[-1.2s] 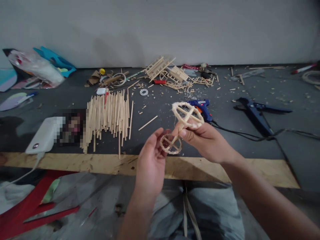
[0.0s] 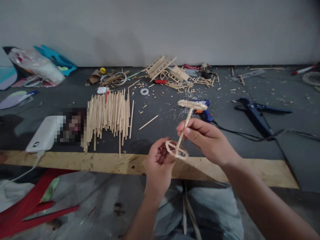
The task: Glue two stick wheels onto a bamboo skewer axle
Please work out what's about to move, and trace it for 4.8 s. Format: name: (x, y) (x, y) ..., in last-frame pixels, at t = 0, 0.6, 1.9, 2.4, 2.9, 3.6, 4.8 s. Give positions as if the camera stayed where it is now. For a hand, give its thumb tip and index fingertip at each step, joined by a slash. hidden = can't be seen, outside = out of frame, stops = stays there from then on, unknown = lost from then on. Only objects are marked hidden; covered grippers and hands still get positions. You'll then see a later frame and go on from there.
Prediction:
stick wheels on skewer axle: (184, 129) (182, 130) (174, 141) (175, 144) (174, 145) (174, 145) (190, 140)
left hand: (178, 152)/(167, 139) (178, 154)/(169, 144) (175, 139)/(173, 127) (177, 140)/(176, 130) (177, 142)/(177, 133) (177, 141)/(176, 133) (174, 137)/(180, 126)
right hand: (185, 130)/(178, 130) (182, 132)/(176, 134) (176, 147)/(172, 150) (175, 150)/(170, 149) (175, 150)/(170, 151) (174, 149)/(170, 151) (191, 137)/(184, 142)

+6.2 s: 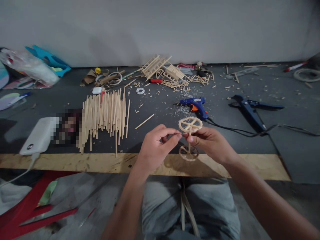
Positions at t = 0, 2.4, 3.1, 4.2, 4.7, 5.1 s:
stick wheels on skewer axle: (190, 138) (272, 144) (261, 137) (242, 140) (203, 136) (187, 133)
short bamboo stick: (145, 121) (145, 121) hidden (142, 111) (137, 120) (137, 120)
left hand: (180, 136)/(182, 135) (177, 116)/(179, 124) (176, 102)/(180, 99) (142, 115)/(146, 110) (188, 139)/(191, 133) (182, 137)/(187, 132)
right hand: (187, 140)/(181, 137) (276, 144)/(268, 146) (263, 135)/(257, 136) (236, 139)/(228, 140) (197, 138)/(190, 135) (191, 140)/(185, 131)

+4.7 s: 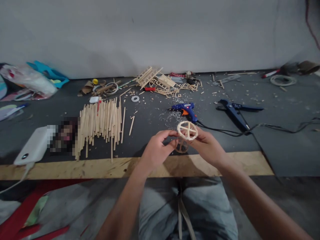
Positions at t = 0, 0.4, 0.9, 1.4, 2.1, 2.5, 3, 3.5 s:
stick wheels on skewer axle: (185, 135) (174, 133) (142, 105) (143, 107) stops
blue hot glue gun: (186, 109) (186, 109) (186, 109) (186, 109) (185, 107) (193, 98) (176, 123) (170, 126)
left hand: (177, 141)/(180, 135) (172, 139)/(176, 134) (146, 108)/(145, 107) (145, 111)/(144, 110) (161, 126)/(163, 124) (175, 126)/(176, 123) (186, 131)/(185, 126) (180, 133)/(178, 130)
right hand: (184, 139)/(178, 136) (179, 141)/(174, 133) (205, 124)/(206, 120) (198, 113)/(202, 108) (187, 112)/(189, 110) (191, 113)/(193, 106) (183, 132)/(179, 120) (182, 138)/(176, 126)

